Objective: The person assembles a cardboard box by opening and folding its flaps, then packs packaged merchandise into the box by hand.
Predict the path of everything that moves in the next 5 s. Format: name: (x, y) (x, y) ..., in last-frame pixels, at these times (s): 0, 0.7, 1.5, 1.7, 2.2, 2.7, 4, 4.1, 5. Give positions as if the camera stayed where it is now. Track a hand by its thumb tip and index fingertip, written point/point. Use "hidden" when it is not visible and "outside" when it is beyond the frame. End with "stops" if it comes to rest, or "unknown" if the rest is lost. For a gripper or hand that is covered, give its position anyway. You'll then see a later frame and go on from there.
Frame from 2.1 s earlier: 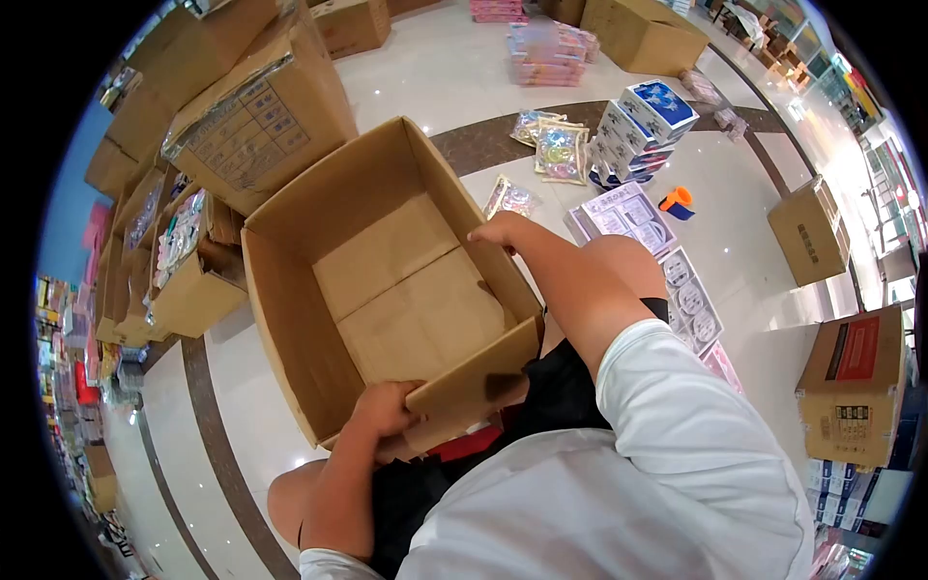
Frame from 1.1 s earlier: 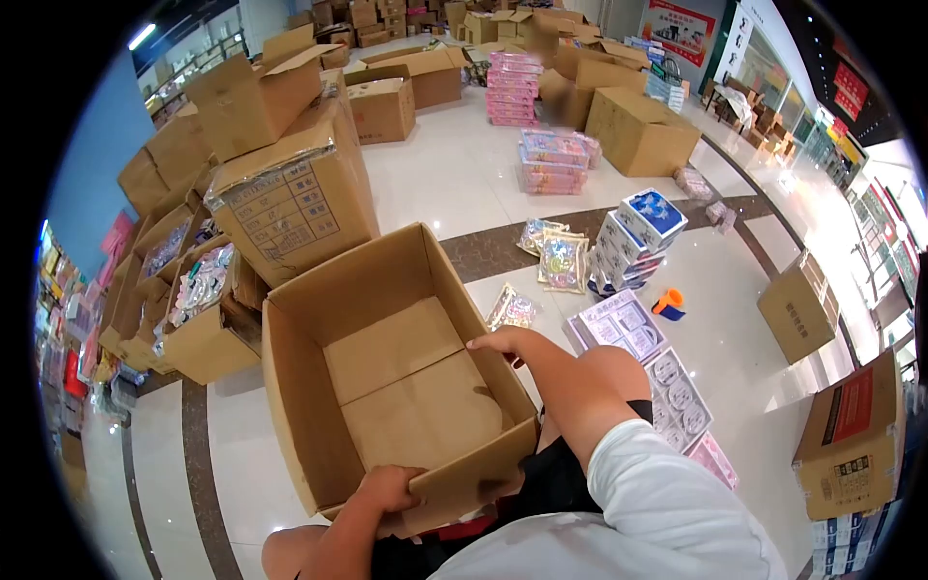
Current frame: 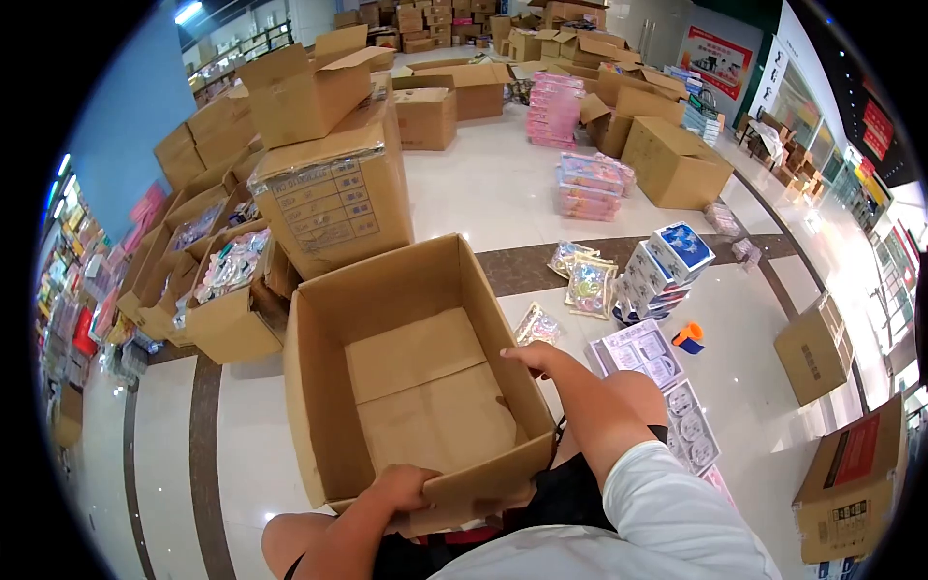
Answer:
large empty open cardboard box: (418, 377) (420, 379) (419, 378) (419, 379) (419, 378) (403, 389) (396, 394) (398, 394) (418, 380)
right hand: (497, 360)/(515, 369) (519, 372)/(528, 361) (519, 368)/(526, 360) (519, 369)/(526, 360) (520, 371)/(526, 360) (525, 360)/(531, 355) (522, 358)/(533, 352) (524, 357)/(531, 350) (517, 366)/(524, 357)

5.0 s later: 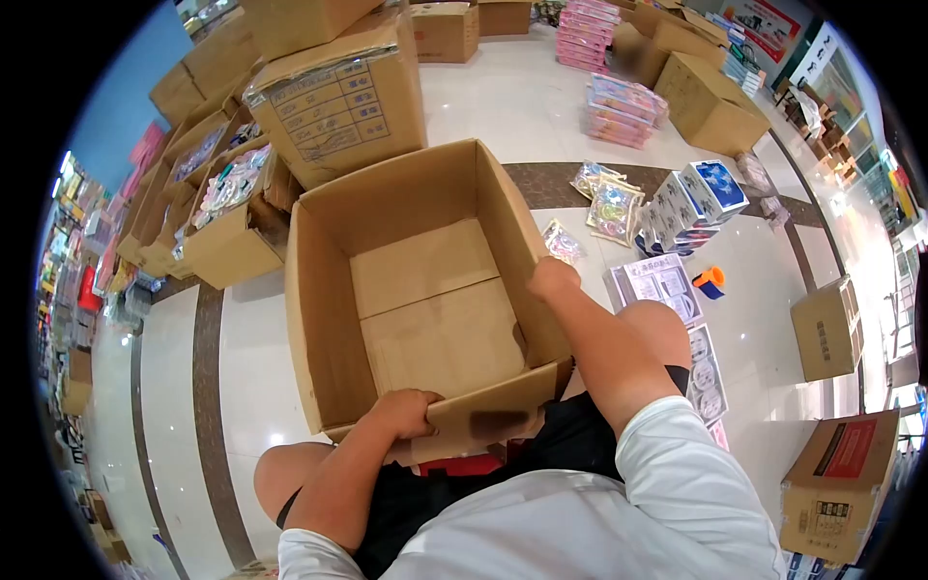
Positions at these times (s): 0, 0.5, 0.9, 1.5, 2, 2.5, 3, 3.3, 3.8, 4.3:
left hand: (434, 434)/(440, 403) (435, 435)/(440, 400) (505, 453)/(499, 349) unknown

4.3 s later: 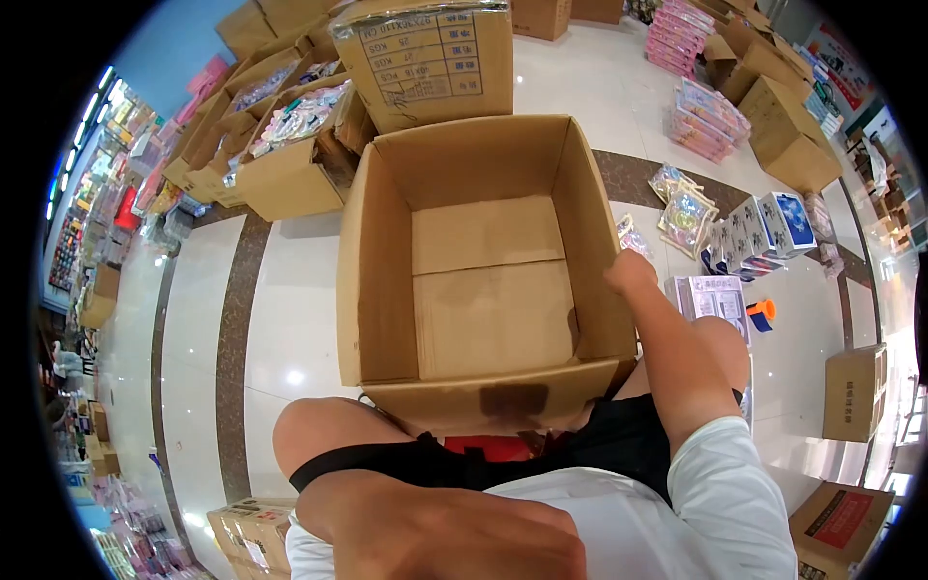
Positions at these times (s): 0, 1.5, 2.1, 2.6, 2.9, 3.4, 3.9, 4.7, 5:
left hand: outside outside (534, 547)/(530, 544) (545, 442)/(521, 506) (510, 422)/(485, 479) (477, 415)/(473, 457) outside (521, 558)/(525, 538) (511, 569)/(523, 551)

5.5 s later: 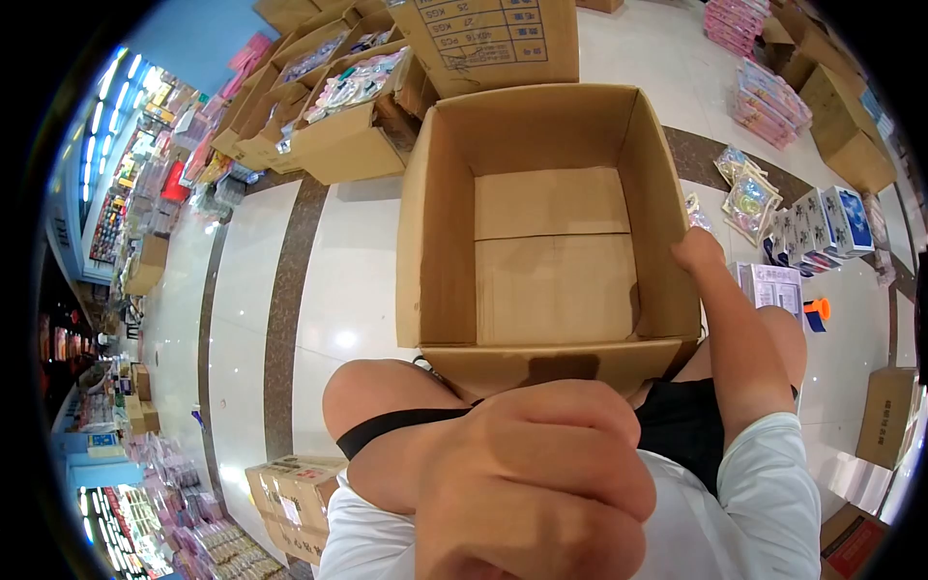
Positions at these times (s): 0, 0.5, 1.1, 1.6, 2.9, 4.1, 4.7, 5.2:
left hand: outside outside/(598, 545) outside outside outside/(605, 547) (477, 325)/(530, 314) (360, 319)/(499, 351) (520, 542)/(489, 449)

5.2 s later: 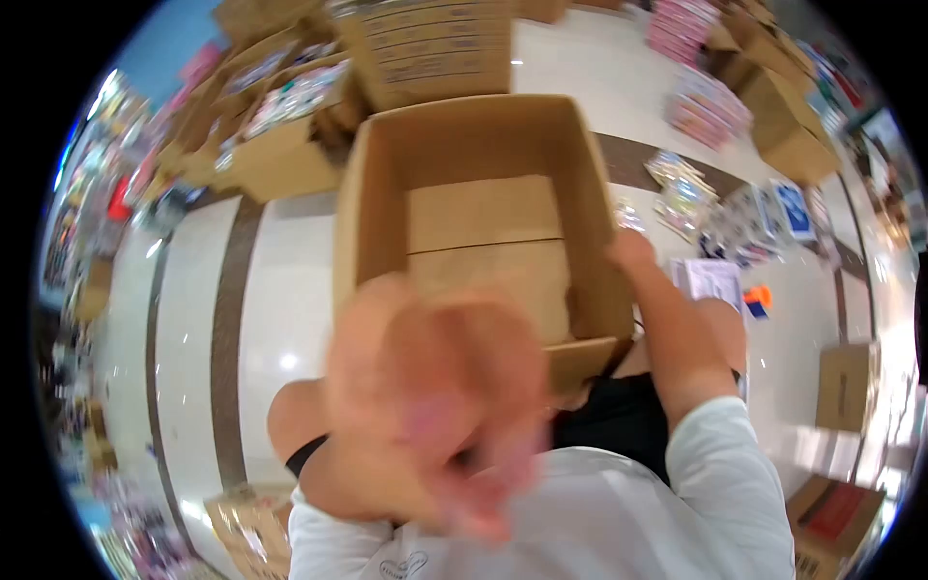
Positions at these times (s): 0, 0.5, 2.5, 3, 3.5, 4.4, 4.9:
large empty open cardboard box: (484, 244) (500, 248) hidden hidden (501, 240) (464, 250) (446, 265)
left hand: (457, 529)/(412, 437) outside/(515, 557) unknown

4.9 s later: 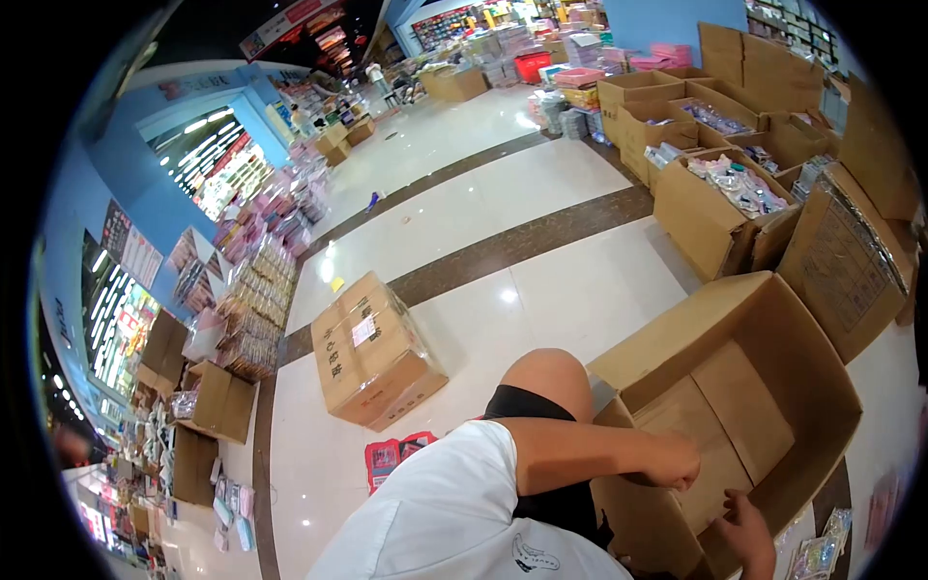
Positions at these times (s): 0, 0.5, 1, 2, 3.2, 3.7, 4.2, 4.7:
large empty open cardboard box: (725, 423) (718, 416) (708, 419) (740, 429) (738, 434) (739, 448) hidden hidden
left hand: (680, 486)/(681, 483) (656, 492)/(660, 480) (656, 508)/(662, 504) (686, 514)/(687, 507) (716, 488)/(713, 485) (690, 542)/(714, 528) (685, 552)/(718, 558) (683, 554)/(710, 553)
right hand: (714, 522)/(732, 491) (673, 517)/(690, 491) (665, 513)/(678, 494) (678, 539)/(685, 522) (676, 536)/(685, 523) (662, 531)/(670, 515) unknown

